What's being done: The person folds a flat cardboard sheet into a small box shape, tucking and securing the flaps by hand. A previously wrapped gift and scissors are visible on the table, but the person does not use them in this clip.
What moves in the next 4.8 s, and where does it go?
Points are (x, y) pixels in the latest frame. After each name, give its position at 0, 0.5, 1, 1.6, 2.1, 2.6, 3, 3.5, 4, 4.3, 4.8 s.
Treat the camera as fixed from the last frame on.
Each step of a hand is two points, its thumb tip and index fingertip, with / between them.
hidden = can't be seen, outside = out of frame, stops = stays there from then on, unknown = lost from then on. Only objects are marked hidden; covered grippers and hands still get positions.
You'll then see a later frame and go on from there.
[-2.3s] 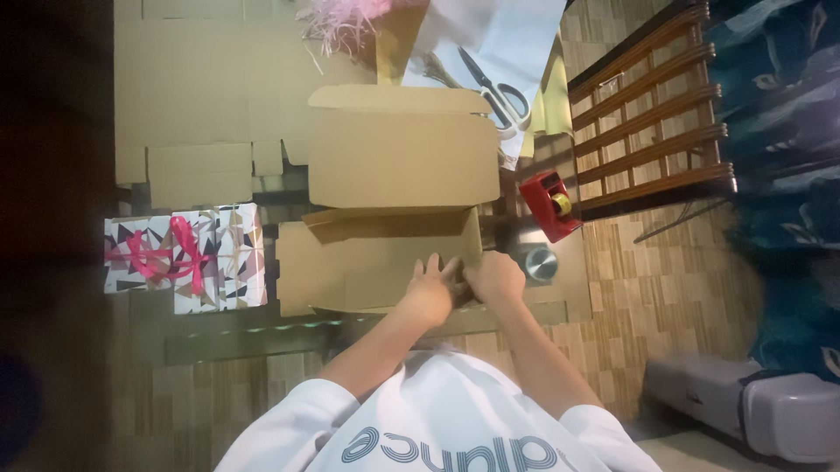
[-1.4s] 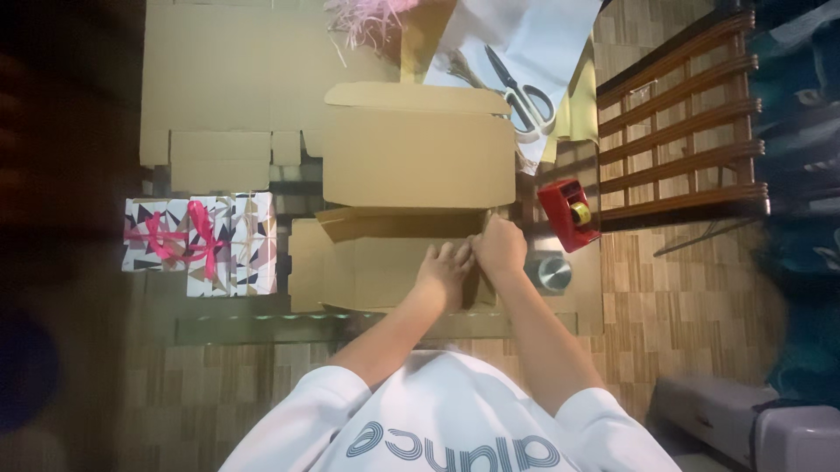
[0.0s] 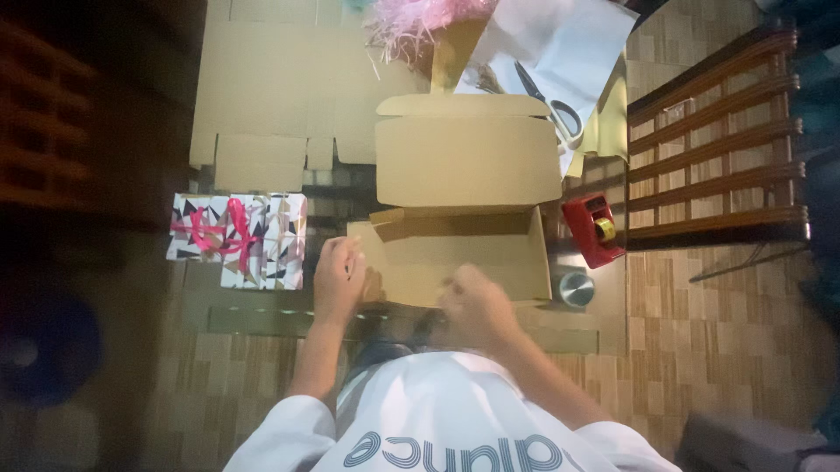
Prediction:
brown cardboard mailer box: (459, 207) (474, 197) (482, 196) (475, 197) (473, 198) (481, 193) (484, 198) (489, 200) (487, 198) (481, 193) (478, 193)
left hand: (358, 257)/(355, 238) (391, 227)/(396, 212) (411, 240)/(425, 222) (378, 254)/(361, 220) (378, 249)/(368, 219) (421, 254)/(414, 217) (437, 250)/(440, 221) (411, 241)/(448, 224) (422, 246)/(433, 245) (420, 242)/(423, 246) (417, 246)/(415, 251)
right hand: (444, 290)/(451, 282) (405, 295)/(415, 290) (417, 281)/(424, 289) (409, 258)/(422, 245) (410, 233)/(409, 218) (421, 246)/(422, 228) (459, 234)/(455, 224) (416, 284)/(445, 271) (425, 284)/(436, 274) (425, 289)/(435, 279) (428, 293)/(433, 287)

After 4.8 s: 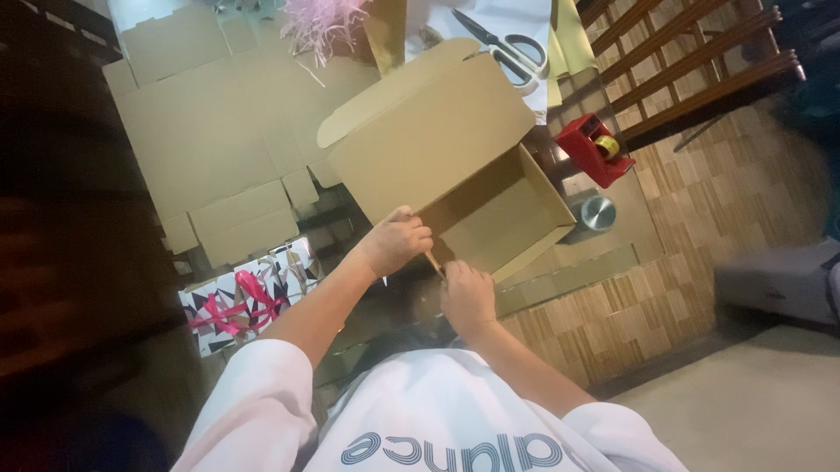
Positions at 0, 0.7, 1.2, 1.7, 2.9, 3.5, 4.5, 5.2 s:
brown cardboard mailer box: (449, 170) (446, 167) (445, 167) (445, 168) (430, 194) (421, 209) (423, 203) (409, 196)
left hand: (415, 246)/(416, 252) (420, 245)/(418, 252) (432, 261)/(435, 263) (427, 261)/(434, 263) (344, 179)/(313, 168) (342, 199)/(331, 193) (356, 183)/(327, 177) (282, 144)/(256, 140)
right hand: (445, 285)/(447, 277) (449, 287)/(450, 278) (450, 281)/(452, 277) (450, 286)/(451, 277) (498, 140)/(516, 118) (476, 162)/(488, 151) (463, 143)/(461, 140) (483, 74)/(501, 66)

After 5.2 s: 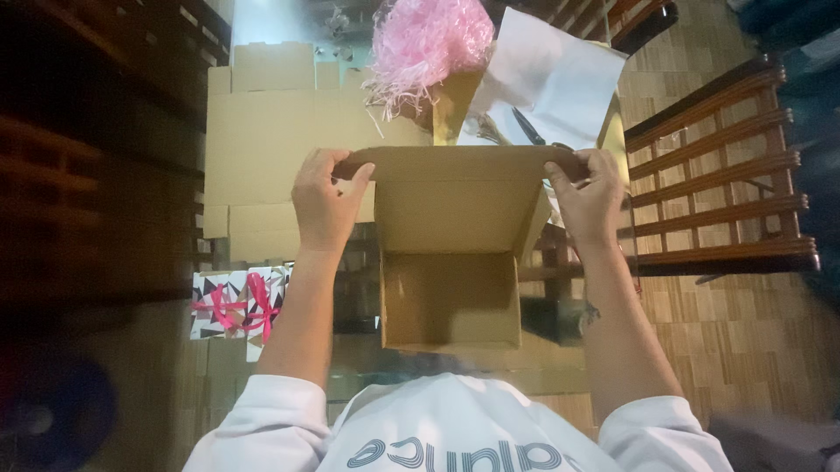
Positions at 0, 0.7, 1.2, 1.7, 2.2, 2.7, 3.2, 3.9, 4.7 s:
brown cardboard mailer box: (454, 245) (452, 254) (454, 262) (452, 270) (450, 266) (460, 303) (470, 296) (473, 298) (468, 289)
left hand: (367, 168)/(349, 157) (367, 180)/(370, 176) (383, 191)/(380, 176) (388, 220)/(381, 196) (363, 191)/(368, 166) (400, 276)/(396, 242) (400, 324)/(401, 273) (423, 323)/(405, 275) (519, 282)/(514, 231)
right hand: (549, 166)/(566, 165) (552, 171)/(544, 179) (541, 186)/(533, 176) (535, 216)/(541, 183) (547, 202)/(553, 175) (523, 289)/(532, 265) (564, 299)/(554, 284) (534, 324)/(543, 304) (505, 349)/(525, 340)

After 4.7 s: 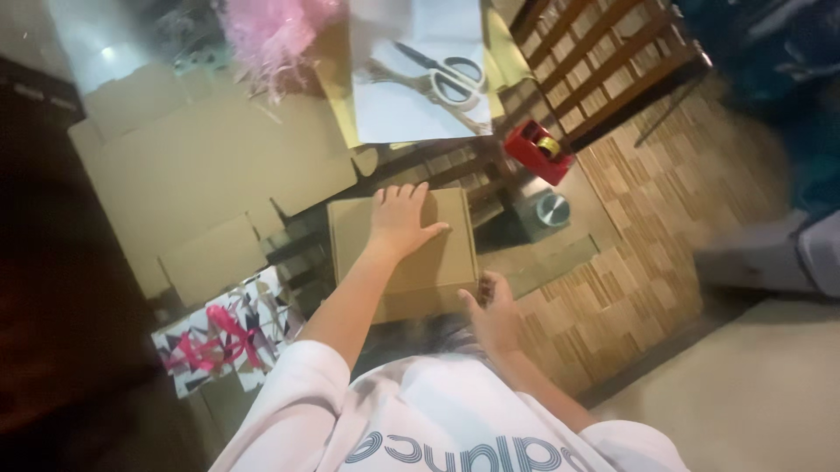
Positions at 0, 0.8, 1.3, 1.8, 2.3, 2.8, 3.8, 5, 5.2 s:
brown cardboard mailer box: (404, 257) (422, 205) (396, 245) (402, 249) (402, 250) (401, 253) (398, 262) (425, 219) (427, 230)
left hand: (446, 228)/(421, 182) (389, 208)/(358, 149) (396, 261)/(369, 192) (370, 252)/(383, 211) (372, 255)/(383, 212) (398, 260)/(384, 216) (394, 273)/(388, 224) (377, 252)/(346, 212) (399, 265)/(367, 226)
right hand: (462, 294)/(478, 277) (487, 213)/(511, 177) (456, 236)/(462, 217) (465, 237)/(466, 225) (473, 241)/(474, 225) (468, 236)/(459, 197) (461, 238)/(439, 207) (477, 252)/(475, 175) (484, 234)/(458, 190)

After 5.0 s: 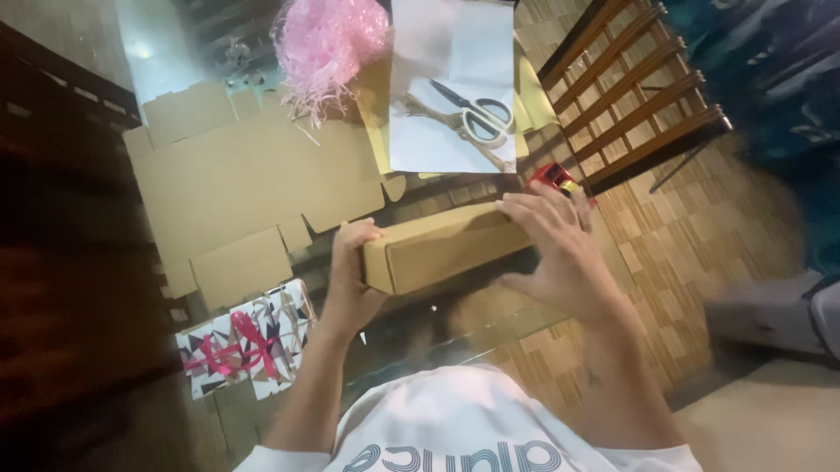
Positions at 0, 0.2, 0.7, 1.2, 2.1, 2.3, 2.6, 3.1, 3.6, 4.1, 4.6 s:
brown cardboard mailer box: (453, 248) (452, 258) (431, 255) (437, 255) (432, 249) (432, 249) (434, 248) (426, 258) (420, 269) (424, 287) (429, 299)
left hand: (403, 276)/(379, 236) (422, 290)/(396, 250) (432, 290)/(441, 242) (432, 297)/(448, 256) (429, 297)/(447, 242) (430, 303)/(448, 248) (435, 300)/(442, 247) (471, 296)/(443, 229) (441, 249)/(425, 183) (441, 244)/(410, 189) (446, 264)/(425, 223)
right hand: (501, 283)/(504, 210) (507, 266)/(485, 222) (474, 294)/(490, 241) (513, 259)/(523, 226) (504, 263)/(509, 230) (496, 262)/(500, 229) (516, 262)/(516, 228) (499, 240)/(494, 230) (467, 256)/(473, 241) (473, 257)/(472, 246) (487, 249)/(481, 235)

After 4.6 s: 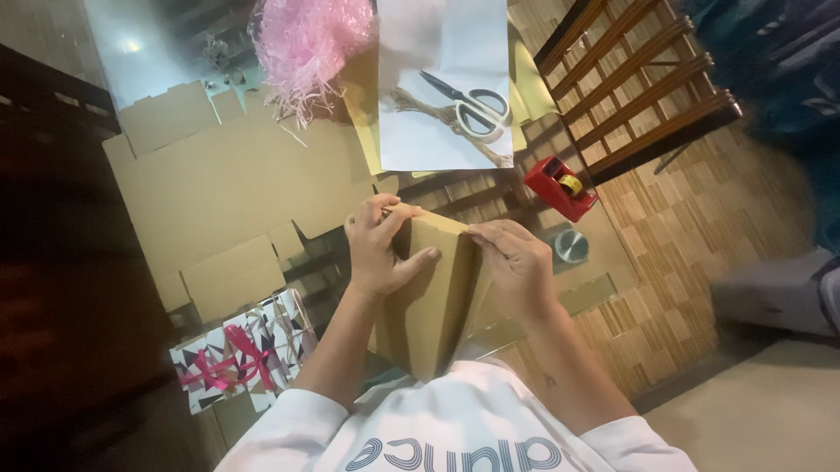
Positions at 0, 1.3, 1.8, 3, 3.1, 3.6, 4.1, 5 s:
right hand: (480, 238)/(473, 224) (475, 238)/(463, 223) (473, 236)/(467, 227) (467, 242)/(464, 234) (467, 240)/(464, 233) (468, 246)/(461, 236) (466, 229)/(464, 226) (464, 234)/(461, 226)

